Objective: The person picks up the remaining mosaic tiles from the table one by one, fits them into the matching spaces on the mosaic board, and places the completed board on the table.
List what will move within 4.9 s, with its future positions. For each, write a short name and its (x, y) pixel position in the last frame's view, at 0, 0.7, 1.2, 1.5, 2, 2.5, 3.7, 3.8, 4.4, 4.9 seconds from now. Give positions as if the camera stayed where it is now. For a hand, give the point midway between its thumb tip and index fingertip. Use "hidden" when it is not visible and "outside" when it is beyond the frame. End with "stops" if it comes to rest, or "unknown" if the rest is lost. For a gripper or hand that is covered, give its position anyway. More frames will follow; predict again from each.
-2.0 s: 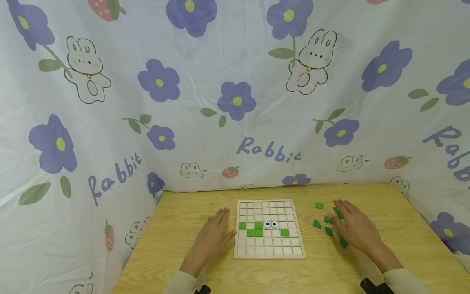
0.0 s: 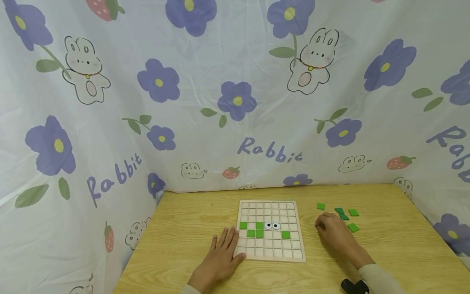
dark green quarter-circle tile: (319, 225) (318, 225) (305, 219) (294, 216) (279, 215) (262, 214) (243, 218) stops
right hand: (308, 226) (306, 226) (295, 218) (285, 216) (270, 214) (254, 214) (235, 217) (235, 218) (235, 218) (237, 215)

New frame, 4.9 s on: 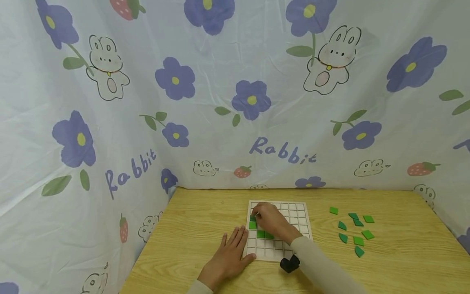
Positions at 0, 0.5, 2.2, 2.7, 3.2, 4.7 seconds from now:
right hand: (247, 214) (261, 208) (328, 217) (329, 223) stops

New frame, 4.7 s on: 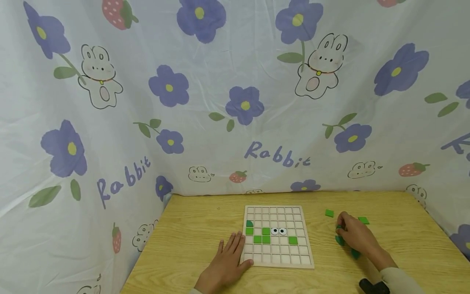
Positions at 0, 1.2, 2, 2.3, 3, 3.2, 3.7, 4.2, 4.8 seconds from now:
dark green quarter-circle tile: (339, 227) (318, 218) (303, 217) (295, 217) (282, 221) (280, 222) (271, 223) (261, 242) (261, 244)
right hand: (328, 226) (306, 217) (292, 217) (284, 218) (272, 220) (269, 222) (261, 223) (254, 228) (252, 242)

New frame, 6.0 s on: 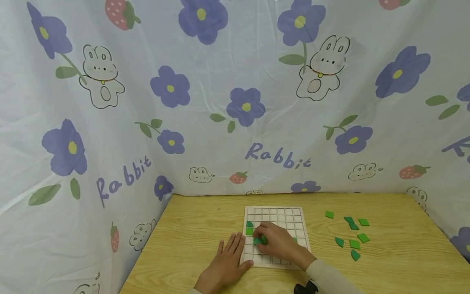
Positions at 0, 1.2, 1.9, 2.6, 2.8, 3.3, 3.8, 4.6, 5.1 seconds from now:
right hand: (248, 239) (241, 238) (243, 237) (246, 233) (249, 231) (262, 226) (280, 215) (316, 206) (321, 211)

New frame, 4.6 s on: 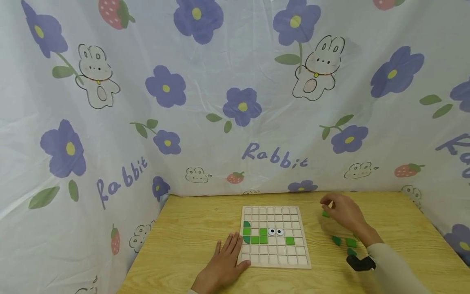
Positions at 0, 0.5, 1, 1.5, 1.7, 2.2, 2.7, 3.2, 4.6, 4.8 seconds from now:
light green square tile: (325, 214) (325, 214) (325, 215) (325, 215) (325, 215) (324, 214) (320, 211) (312, 210) (275, 213) (271, 214)
right hand: (313, 205) (317, 210) (316, 215) (316, 215) (316, 214) (315, 213) (310, 212) (303, 210) (268, 213) (265, 214)

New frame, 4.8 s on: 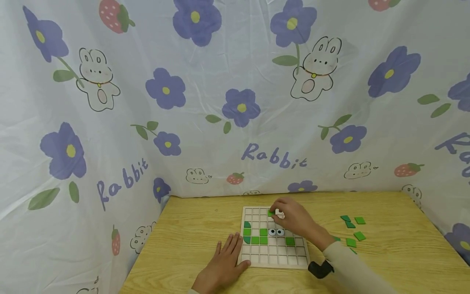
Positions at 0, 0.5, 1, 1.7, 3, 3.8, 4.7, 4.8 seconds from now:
light green square tile: (271, 214) (263, 216) (258, 220) (255, 230) stops
right hand: (264, 214) (256, 217) (250, 220) (248, 228) (249, 230) (264, 222) (293, 218) (298, 219)

